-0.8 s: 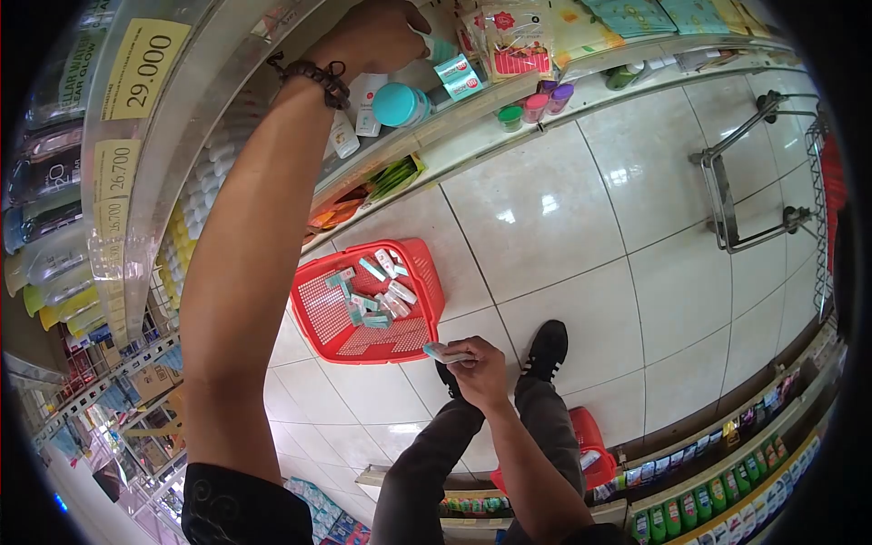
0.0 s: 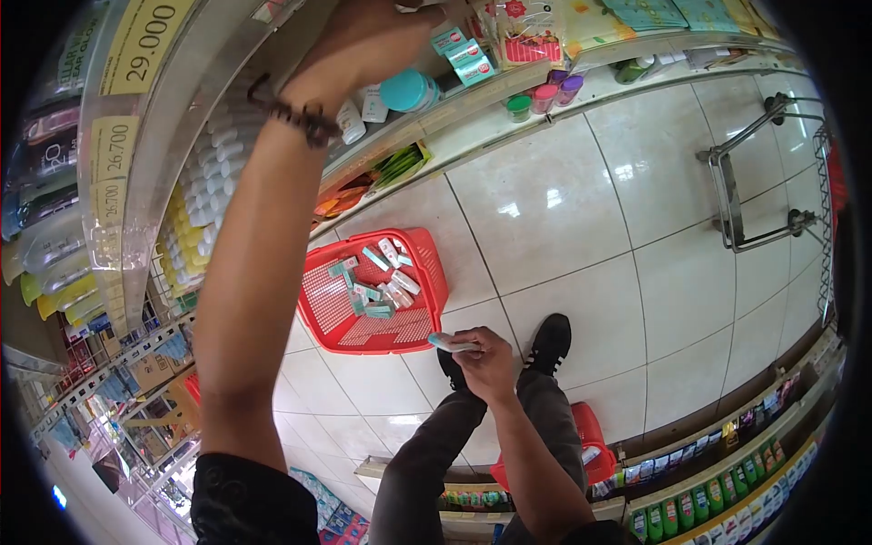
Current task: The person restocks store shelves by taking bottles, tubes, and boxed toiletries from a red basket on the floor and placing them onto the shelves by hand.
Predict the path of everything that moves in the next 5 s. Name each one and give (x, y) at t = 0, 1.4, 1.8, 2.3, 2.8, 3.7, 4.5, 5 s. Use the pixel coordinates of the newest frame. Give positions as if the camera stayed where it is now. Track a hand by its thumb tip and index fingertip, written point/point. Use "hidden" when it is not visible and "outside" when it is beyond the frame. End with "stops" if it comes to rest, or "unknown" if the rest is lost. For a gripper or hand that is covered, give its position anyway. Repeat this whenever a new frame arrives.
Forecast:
blue and white tube: (454, 343) (449, 361) (428, 369) (421, 377) (444, 369) (292, 150) (282, 174) (282, 174)
left hand: (445, 12)/outside (415, 364)/(417, 343) (397, 380)/(393, 357) (395, 374)/(394, 361) (407, 369)/(421, 375) (517, 414)/(515, 403) (511, 412)/(509, 402) (505, 410)/(503, 398)
right hand: (455, 351)/(453, 341) (462, 381)/(470, 374) (446, 383)/(447, 382) (430, 391)/(434, 378) (449, 369)/(451, 367) (270, 134)/(269, 100) (274, 158)/(268, 128) (347, 258)/(344, 256)

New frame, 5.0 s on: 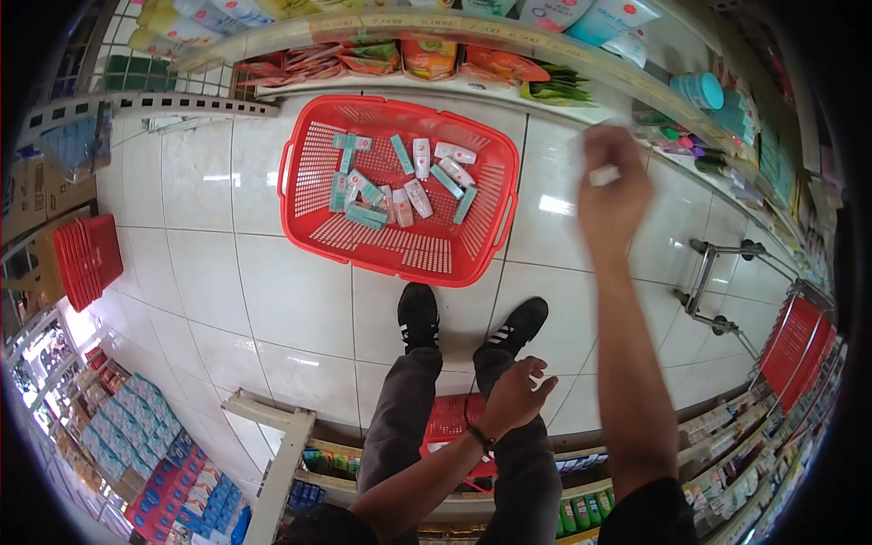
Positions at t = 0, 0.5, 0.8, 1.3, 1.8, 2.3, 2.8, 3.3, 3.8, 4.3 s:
bunch of small teal boxes: (365, 207) (354, 199) (397, 211) (427, 228) (538, 284) (535, 303) (753, 114) (752, 110) (726, 109) (744, 135)
left hand: (554, 380)/(543, 367) (527, 405)/(529, 380) (545, 397)/(546, 374) (548, 386)/(540, 363) (533, 305)/(525, 286) (560, 315)/(544, 291) (757, 141)/(760, 98) (755, 133)/(758, 96) (724, 125)/(727, 87) (748, 153)/(748, 114)
right hand: (588, 142)/(590, 137) (364, 206)/(355, 194) (403, 218)/(406, 212) (433, 229)/(434, 218) (546, 322)/(548, 287) (543, 348)/(545, 334) (546, 338)/(566, 316) (544, 339)/(560, 321) (546, 337)/(558, 322) (552, 335)/(565, 317)

